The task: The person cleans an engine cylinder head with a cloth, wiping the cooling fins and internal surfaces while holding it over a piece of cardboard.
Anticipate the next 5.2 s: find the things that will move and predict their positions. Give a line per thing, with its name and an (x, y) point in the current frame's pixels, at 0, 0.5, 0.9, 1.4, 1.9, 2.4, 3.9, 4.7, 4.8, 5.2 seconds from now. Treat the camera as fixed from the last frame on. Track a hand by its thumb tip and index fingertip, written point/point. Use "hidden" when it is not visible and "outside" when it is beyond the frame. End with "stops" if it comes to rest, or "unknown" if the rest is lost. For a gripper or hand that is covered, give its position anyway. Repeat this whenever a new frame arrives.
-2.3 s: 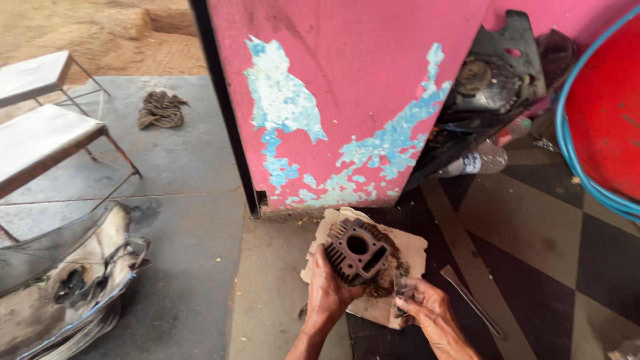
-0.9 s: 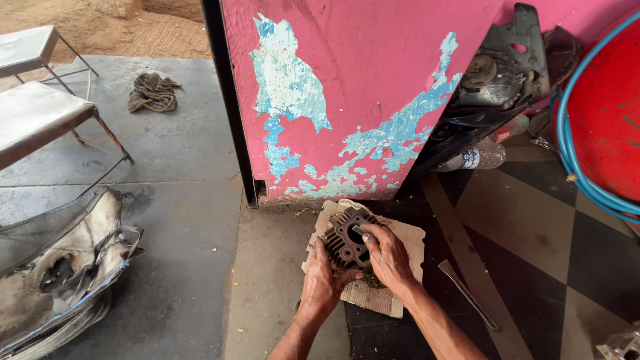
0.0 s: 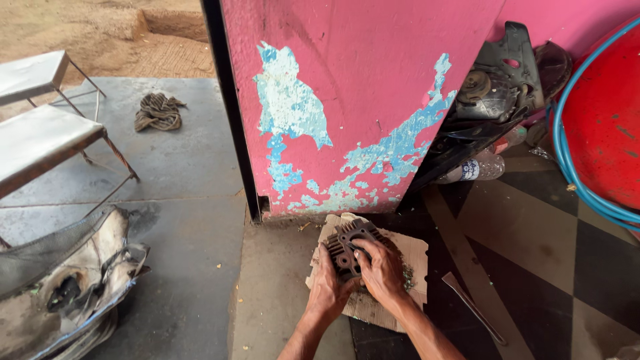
small grey cleaning scrap: (356, 252) (356, 250) (356, 252) (358, 254) (396, 256) (389, 262) (379, 243) (381, 242) (377, 235) (376, 234)
right hand: (358, 252)/(357, 242) (358, 252)/(357, 242) (357, 252)/(357, 243) (361, 254)/(360, 244) (394, 258)/(394, 244) (395, 267)/(390, 257) (391, 249)/(382, 243) (394, 250)/(384, 241) (394, 247)/(382, 240) (391, 244)/(379, 236)

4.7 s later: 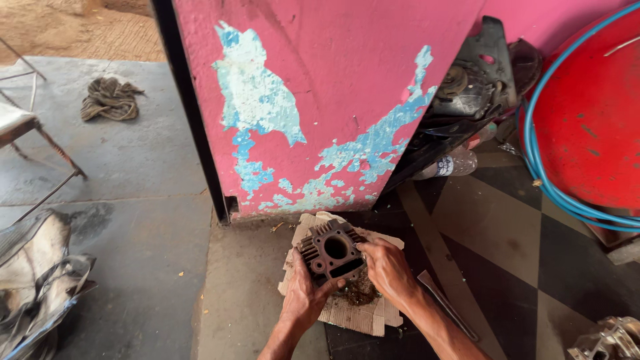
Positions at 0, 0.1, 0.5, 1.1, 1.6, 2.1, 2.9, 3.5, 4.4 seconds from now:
small grey cleaning scrap: (358, 245) (354, 237) (352, 235) (361, 234) (351, 232) (350, 230) (343, 224) (343, 229) (323, 233)
right hand: (372, 253)/(360, 244) (370, 249)/(358, 241) (368, 244)/(355, 237) (364, 233)/(357, 228) (356, 232)/(346, 226) (361, 231)/(350, 228) (349, 224)/(341, 219) (346, 230)/(338, 225) (329, 235)/(321, 231)

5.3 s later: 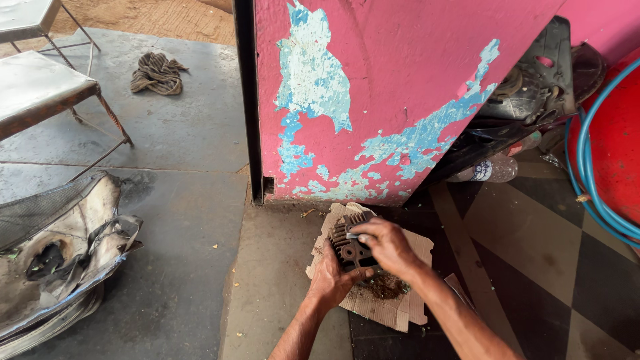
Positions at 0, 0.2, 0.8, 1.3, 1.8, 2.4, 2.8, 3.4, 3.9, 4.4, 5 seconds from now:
small grey cleaning scrap: (352, 235) (351, 235) (348, 235) (376, 236) (373, 257) (359, 253) (358, 242) (359, 241) (356, 239) (360, 242) (357, 237)
left hand: (371, 270)/(338, 243) (370, 272)/(340, 244) (355, 270)/(326, 237) (369, 273)/(334, 241) (371, 271)/(330, 238) (369, 269)/(334, 234) (366, 268)/(329, 235) (365, 269)/(338, 239) (366, 268)/(324, 236) (366, 267)/(336, 237) (365, 269)/(337, 238)
right hand: (361, 240)/(351, 234) (361, 237)/(352, 233) (358, 241)/(350, 231) (377, 240)/(373, 231) (379, 258)/(373, 250) (366, 255)/(360, 244) (366, 243)/(358, 234) (372, 247)/(360, 236) (370, 243)/(357, 232) (375, 249)/(361, 238) (374, 246)/(359, 235)

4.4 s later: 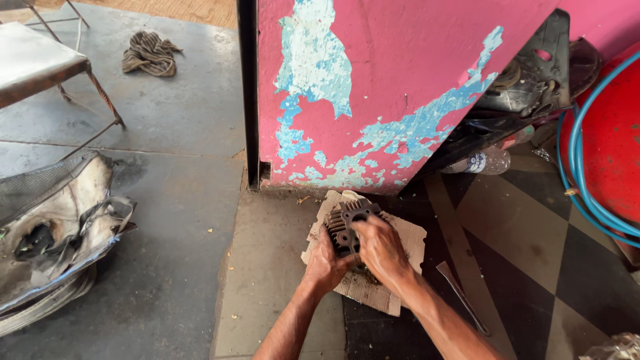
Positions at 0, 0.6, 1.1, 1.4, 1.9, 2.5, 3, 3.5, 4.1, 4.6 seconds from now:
small grey cleaning scrap: (355, 230) (352, 225) (348, 218) (350, 220) (345, 216) (361, 243) (355, 237) (356, 239) (355, 239) (351, 231)
right hand: (370, 237)/(356, 226) (370, 234)/(354, 223) (364, 223)/(351, 213) (365, 228)/(353, 216) (358, 223)/(350, 214) (368, 247)/(361, 238) (368, 243)/(355, 231) (367, 244)/(356, 233) (364, 242)/(355, 232) (364, 236)/(353, 227)

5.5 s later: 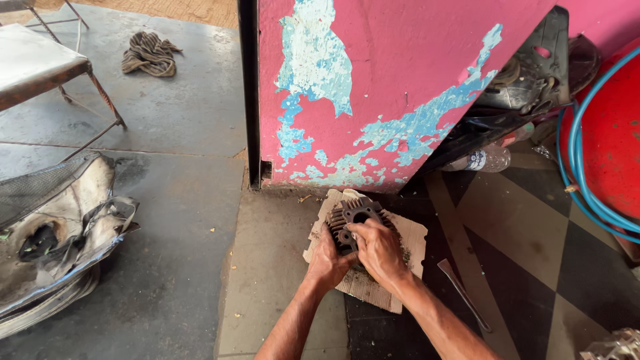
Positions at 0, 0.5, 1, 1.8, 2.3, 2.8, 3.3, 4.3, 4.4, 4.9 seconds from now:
small grey cleaning scrap: (351, 232) (359, 246) (356, 242) (352, 242) (350, 240) (352, 242) (350, 242) (365, 232) (364, 242) (354, 240)
right hand: (360, 235)/(352, 226) (370, 253)/(360, 242) (366, 244)/(353, 236) (363, 245)/(350, 236) (362, 243)/(352, 235) (364, 244)/(353, 235) (360, 244)/(350, 234) (375, 242)/(370, 232) (371, 245)/(362, 237) (363, 242)/(353, 235)

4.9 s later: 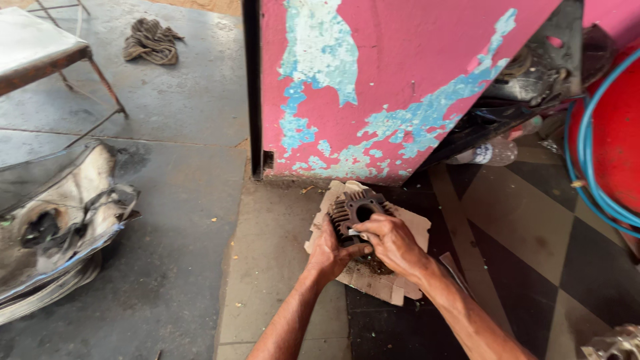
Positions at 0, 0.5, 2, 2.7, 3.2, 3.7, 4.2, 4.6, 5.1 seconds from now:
small grey cleaning scrap: (357, 233) (369, 234) (356, 223) (356, 225) (356, 227) (358, 230) (357, 220) (356, 222) (358, 217)
right hand: (366, 235)/(356, 228) (379, 237)/(370, 228) (368, 228)/(358, 218) (369, 231)/(357, 219) (364, 233)/(357, 220) (369, 235)/(359, 224) (366, 222)/(359, 215) stops

